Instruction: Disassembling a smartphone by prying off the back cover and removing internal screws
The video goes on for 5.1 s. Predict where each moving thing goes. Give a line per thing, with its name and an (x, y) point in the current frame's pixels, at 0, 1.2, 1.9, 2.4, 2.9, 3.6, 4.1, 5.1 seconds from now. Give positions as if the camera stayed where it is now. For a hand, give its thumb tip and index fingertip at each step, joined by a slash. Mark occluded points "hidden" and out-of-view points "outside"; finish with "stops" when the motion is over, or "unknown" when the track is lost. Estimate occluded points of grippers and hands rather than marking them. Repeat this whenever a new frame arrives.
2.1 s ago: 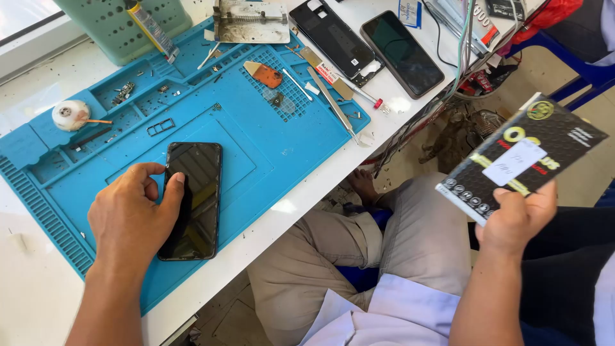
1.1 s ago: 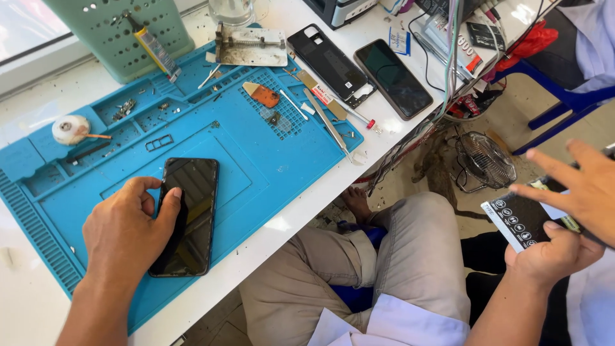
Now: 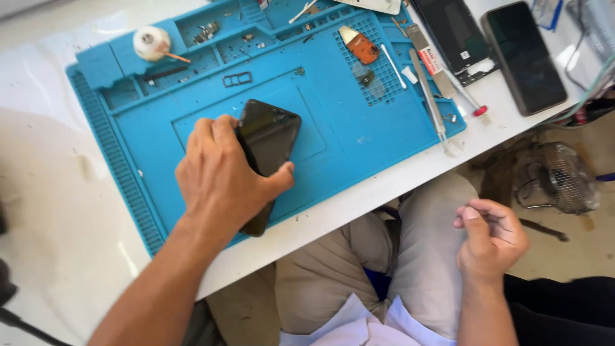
realme smartphone body: (263, 161) (276, 171) (232, 155) (221, 135) (231, 133) (229, 122) (230, 124) (230, 142)
dark blue phone back cover: hidden hidden (243, 153) (232, 132) (246, 127) (243, 114) (245, 117) (249, 134)
left hand: (289, 167)/(233, 131) (296, 185)/(251, 128) (241, 143)/(243, 130) (223, 119)/(215, 109) (255, 151)/(212, 77) (257, 150)/(222, 112) (258, 156)/(226, 116) (247, 151)/(223, 86)
right hand: (470, 209)/(475, 203) (430, 204)/(435, 200) (297, 187)/(289, 169) (253, 163)/(242, 133) (272, 167)/(245, 148) (279, 164)/(269, 147) (278, 164)/(272, 151) (268, 168)/(244, 137)

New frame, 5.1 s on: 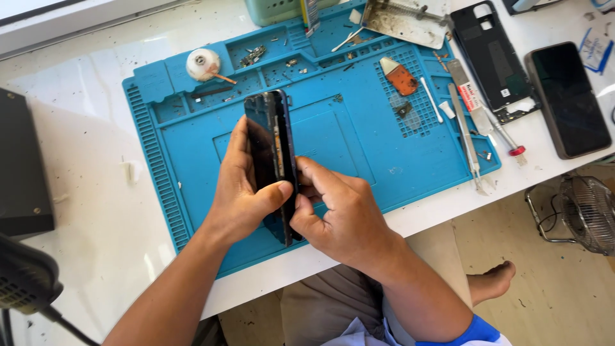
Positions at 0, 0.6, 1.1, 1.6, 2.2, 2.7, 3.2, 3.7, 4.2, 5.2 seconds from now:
realme smartphone body: (269, 168) (245, 161) (235, 164) (241, 164) (237, 163) (233, 166) (250, 166) (251, 166) (244, 167) (260, 164)
dark blue phone back cover: (289, 163) (272, 142) (265, 140) (290, 132) (306, 130) (303, 134) (302, 132) (302, 130) (303, 130) (325, 113)
left hand: (287, 181)/(268, 114) (240, 168)/(266, 142) (244, 167)/(257, 129) (244, 175)/(267, 120) (238, 172)/(246, 119) (229, 176)/(245, 130) (252, 177)/(262, 139) (253, 177)/(266, 139) (226, 180)/(242, 141) (268, 177)/(257, 107)
right hand: (305, 198)/(285, 167) (287, 207)/(274, 164) (278, 202)/(277, 151) (304, 188)/(291, 149) (331, 174)/(324, 149) (332, 173)/(328, 143) (334, 176)/(332, 150) (334, 177)/(336, 148) (335, 177)/(335, 147) (348, 167)/(354, 135)

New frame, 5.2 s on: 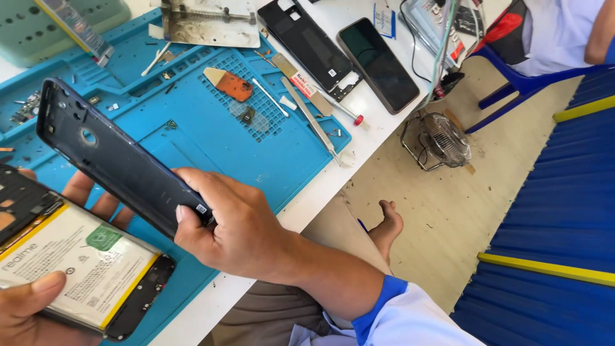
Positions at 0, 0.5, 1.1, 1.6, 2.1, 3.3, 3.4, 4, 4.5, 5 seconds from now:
dark blue phone back cover: (123, 161) (159, 137) (151, 146) (145, 152) (142, 154) (147, 152) (149, 150) (149, 150) (151, 147) (153, 140)
right hand: (184, 207)/(176, 171) (211, 186)/(207, 150) (206, 192)/(200, 159) (202, 197)/(199, 161) (202, 199)/(195, 165) (206, 198)/(199, 162) (206, 197)/(199, 162) (207, 196)/(200, 161) (207, 195)/(201, 158) (210, 187)/(197, 150)

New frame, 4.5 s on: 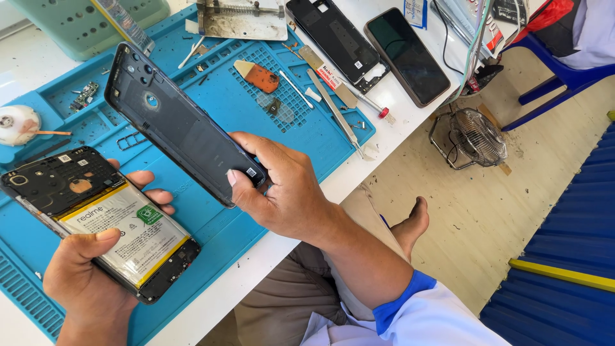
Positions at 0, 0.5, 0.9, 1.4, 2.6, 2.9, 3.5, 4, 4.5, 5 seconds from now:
realme smartphone body: (103, 222) (103, 223) (101, 224) (96, 228) (108, 203) (115, 202) (118, 207) (121, 212) (111, 208) (118, 219)
dark blue phone back cover: (184, 126) (187, 119) (187, 116) (155, 127) hidden hidden hidden hidden (70, 276) (70, 276)
left hand: (108, 239)/(118, 166) (108, 239)/(120, 165) (104, 240)/(119, 166) (90, 236)/(98, 175) (145, 150)/(180, 133) (107, 168)/(141, 148) (45, 184)/(85, 153) (96, 207)/(117, 167) (84, 206)/(114, 169) (88, 199)/(115, 168)
right hand: (233, 173)/(229, 139) (237, 165)/(225, 131) (233, 167)/(228, 126) (220, 167)/(221, 123) (69, 187)/(120, 152) (101, 165)/(136, 131) (163, 151)/(177, 122) (152, 179)/(151, 147) (134, 231)/(118, 200) (232, 209)/(222, 201)

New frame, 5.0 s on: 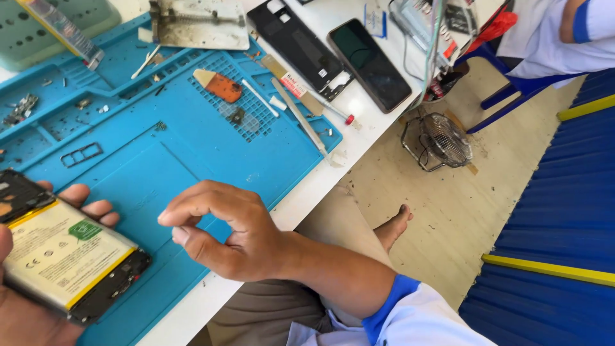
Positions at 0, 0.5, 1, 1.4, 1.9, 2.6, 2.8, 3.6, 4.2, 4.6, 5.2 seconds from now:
realme smartphone body: (50, 245) (42, 243) (41, 242) (41, 243) (41, 242) (44, 241) (44, 241) (37, 242) stops
left hand: (6, 225)/(48, 186) (3, 231)/(47, 186) (0, 233)/(48, 183) (1, 233)/(50, 183) (2, 232)/(52, 182) (2, 227)/(50, 184) (2, 228)/(50, 184) outside/(50, 184) stops
right hand: (180, 228)/(166, 220) (186, 225)/(175, 224) (185, 230)/(171, 232) stops

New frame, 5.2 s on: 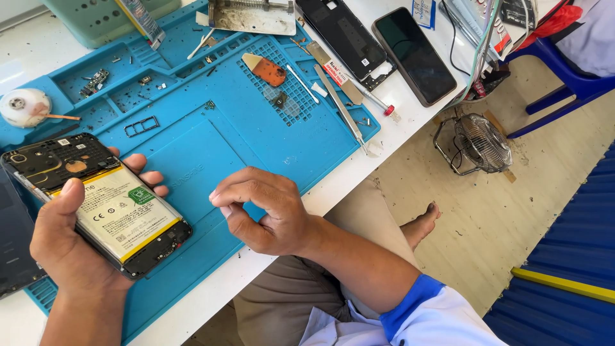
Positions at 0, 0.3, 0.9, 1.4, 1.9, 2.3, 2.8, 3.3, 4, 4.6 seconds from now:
realme smartphone body: (99, 204) (97, 204) (98, 204) (99, 204) (111, 204) (142, 209) (152, 218) (163, 227) (153, 201) (226, 203)
left hand: (76, 190)/(113, 152) (75, 191)/(113, 153) (75, 191)/(115, 152) (76, 192)/(119, 150) (82, 197)/(132, 149) (127, 207)/(175, 167) (141, 224)/(186, 184) (152, 227)/(205, 200) (121, 212)/(162, 157) (225, 242)/(197, 171)
right hand: (226, 202)/(215, 202) (226, 204)/(216, 204) (227, 203)/(216, 203) (227, 203)/(216, 203) (220, 206)/(214, 204) (221, 202)/(217, 199) (223, 191)/(219, 186) (223, 186)/(218, 151) (182, 265)/(194, 169) (281, 214)/(222, 158)

